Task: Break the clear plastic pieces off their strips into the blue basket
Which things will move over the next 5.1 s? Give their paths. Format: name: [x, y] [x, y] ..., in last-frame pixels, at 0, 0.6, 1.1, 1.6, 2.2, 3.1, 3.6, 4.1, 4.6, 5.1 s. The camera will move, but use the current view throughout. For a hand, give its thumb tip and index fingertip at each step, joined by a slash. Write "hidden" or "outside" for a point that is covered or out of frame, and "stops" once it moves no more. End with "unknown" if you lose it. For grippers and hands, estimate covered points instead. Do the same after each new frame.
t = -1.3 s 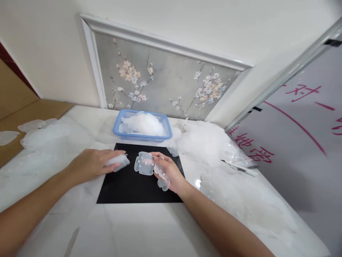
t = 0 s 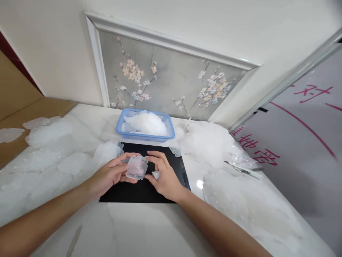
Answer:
bunch of clear plastic pieces: [157, 175] [156, 180] [164, 177] [164, 175] [153, 179] [165, 180] [159, 179] [157, 179] [164, 180] [166, 178]
clear plastic piece: [136, 168] [138, 166] [147, 161] [154, 169] hidden hidden hidden hidden hidden hidden
clear plastic piece: hidden hidden [128, 163] [129, 159] [137, 163] [148, 168] hidden hidden hidden hidden
clear plastic piece: hidden hidden hidden hidden hidden [127, 164] [135, 166] [137, 168] [145, 164] [148, 163]
left hand: [135, 162]/[141, 156] [131, 163]/[139, 153] [128, 160]/[127, 160] [129, 152]/[129, 157] [128, 151]/[140, 163] [132, 159]/[131, 156] [122, 146]/[134, 148] [123, 146]/[138, 149] [119, 164]/[131, 163] [126, 161]/[124, 168]
right hand: [148, 175]/[144, 159] [149, 169]/[150, 171] [156, 158]/[154, 157] [157, 155]/[158, 162] [147, 172]/[143, 169] [155, 160]/[155, 161] [154, 170]/[150, 163] [152, 172]/[142, 162] [154, 160]/[152, 158] [157, 158]/[154, 155]

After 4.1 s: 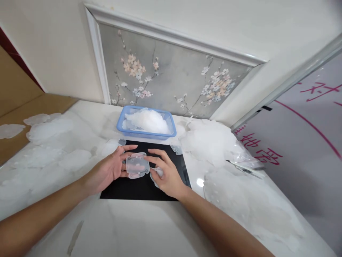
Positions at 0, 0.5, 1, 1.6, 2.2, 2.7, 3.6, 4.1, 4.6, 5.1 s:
bunch of clear plastic pieces: [157, 176] [165, 178] [166, 176] [165, 177] [154, 177] [154, 177] [163, 180] [163, 174] [143, 118] hidden
clear plastic piece: [137, 166] [146, 162] [149, 161] [155, 173] hidden hidden hidden hidden hidden hidden
clear plastic piece: hidden hidden [117, 164] [127, 155] [133, 166] [135, 167] [144, 160] [144, 163] hidden hidden
clear plastic piece: hidden hidden hidden hidden hidden hidden hidden [107, 180] [127, 166] [131, 164]
left hand: [123, 143]/[138, 147] [119, 161]/[132, 160] [126, 159]/[125, 165] [127, 152]/[122, 157] [126, 146]/[135, 152] [126, 147]/[135, 153] [109, 165]/[114, 168] [117, 168]/[113, 172] [124, 153]/[127, 154] [121, 146]/[130, 150]
right hand: [152, 170]/[142, 160] [155, 157]/[152, 156] [158, 156]/[155, 153] [155, 156]/[163, 166] [150, 173]/[144, 163] [150, 173]/[144, 163] [154, 159]/[151, 156] [152, 152]/[155, 156] [137, 112]/[141, 113] [152, 122]/[155, 110]

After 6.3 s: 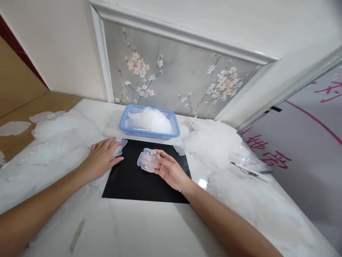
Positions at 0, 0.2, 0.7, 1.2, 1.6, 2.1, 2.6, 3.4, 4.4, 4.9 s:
clear plastic piece: [148, 161] [149, 160] [149, 160] [167, 169] [160, 171] [166, 174] [168, 171] hidden hidden hidden
clear plastic piece: [117, 151] [118, 151] [115, 160] [138, 162] [140, 162] [147, 160] [148, 159] hidden hidden hidden
clear plastic piece: [122, 143] [122, 143] [122, 143] [122, 143] [122, 143] [129, 151] [128, 157] [137, 155] [147, 161] [147, 161]
left hand: [121, 154]/[121, 145] [122, 154]/[124, 148] [124, 141]/[130, 154] [136, 160]/[135, 150] [135, 159]/[136, 148] [126, 156]/[124, 157] [129, 152]/[131, 152] [133, 155]/[136, 143] [121, 156]/[120, 146] [117, 161]/[121, 157]
right hand: [157, 154]/[153, 153] [164, 146]/[152, 151] [163, 148]/[153, 151] [160, 156]/[157, 158] [150, 168]/[144, 164] [154, 155]/[154, 156] [157, 154]/[156, 153] [154, 158]/[164, 163] [154, 157]/[152, 155] [155, 157]/[152, 155]

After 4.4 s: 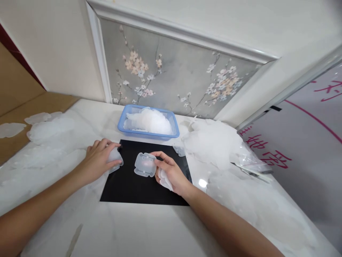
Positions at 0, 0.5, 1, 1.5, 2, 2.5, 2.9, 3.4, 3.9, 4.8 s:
stack of clear plastic pieces: [165, 180] [166, 179] [166, 179] [165, 179] [150, 173] [159, 178] [163, 175] [161, 178] [158, 182] [170, 177]
clear plastic piece: hidden hidden [118, 163] [126, 160] [134, 162] [143, 160] [145, 158] hidden hidden hidden
clear plastic piece: hidden hidden hidden hidden hidden [125, 157] [125, 151] [133, 160] [145, 161] [148, 156]
clear plastic piece: hidden hidden hidden hidden hidden hidden hidden [125, 171] [129, 167] [124, 158]
clear plastic piece: hidden hidden hidden [114, 180] [121, 182] stops
left hand: [120, 158]/[119, 147] [115, 163]/[119, 159] [117, 164]/[120, 158] [128, 158]/[124, 158] [132, 153]/[135, 150] [129, 151]/[131, 147] [124, 144]/[125, 139] [128, 152]/[133, 144] [132, 159]/[134, 145] [122, 149]/[126, 141]
right hand: [153, 159]/[151, 157] [154, 159]/[152, 157] [155, 161]/[152, 156] [154, 158]/[152, 157] [147, 173]/[139, 164] [151, 158]/[147, 159] [155, 156]/[151, 156] [151, 168]/[154, 168] [150, 164]/[147, 166] [160, 154]/[159, 161]

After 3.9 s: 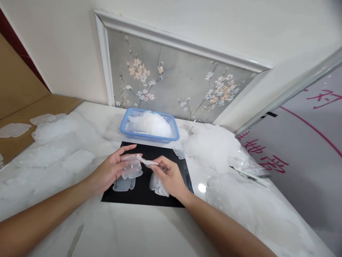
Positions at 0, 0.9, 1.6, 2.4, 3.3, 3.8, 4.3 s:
stack of clear plastic pieces: [159, 183] [171, 178] [170, 178] [156, 189] [168, 179] [169, 181] [166, 182]
clear plastic piece: [131, 168] [127, 159] [129, 161] [135, 170] [148, 163] stops
clear plastic piece: [124, 183] [124, 183] [124, 183] [124, 183] [124, 169] [127, 166] [132, 182]
left hand: [135, 160]/[136, 147] [124, 151]/[128, 143] [124, 148]/[130, 145] [126, 147]/[139, 149] [127, 170]/[131, 166] [128, 164]/[132, 159] [139, 170]/[137, 175]
right hand: [151, 165]/[149, 167] [161, 155]/[160, 163] [161, 154]/[161, 164] [147, 178]/[139, 172] [158, 160]/[153, 156] [157, 162]/[153, 156] [155, 162]/[151, 158]

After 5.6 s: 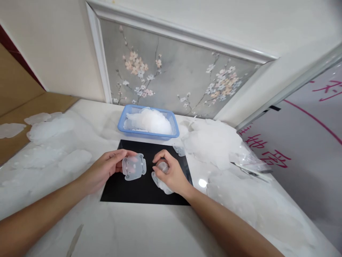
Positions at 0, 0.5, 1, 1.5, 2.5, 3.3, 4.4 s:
stack of clear plastic pieces: [162, 178] [158, 180] [160, 181] [168, 175] [131, 127] hidden hidden
clear plastic piece: [134, 166] [136, 166] [143, 166] [150, 157] hidden hidden hidden
loose heap of clear plastic pieces: hidden hidden [70, 163] [70, 163] [62, 198] [61, 196] [128, 176]
left hand: [129, 150]/[136, 155] [128, 149]/[138, 153] [128, 156]/[136, 154] [73, 224]/[91, 177] [82, 188]/[95, 172] [65, 126]/[55, 119] [68, 135]/[72, 133]
right hand: [153, 167]/[157, 163] [153, 173]/[147, 155] [152, 163]/[152, 165] [158, 155]/[154, 150] [119, 116]/[125, 113] [51, 231]/[49, 181] [142, 181]/[141, 161]

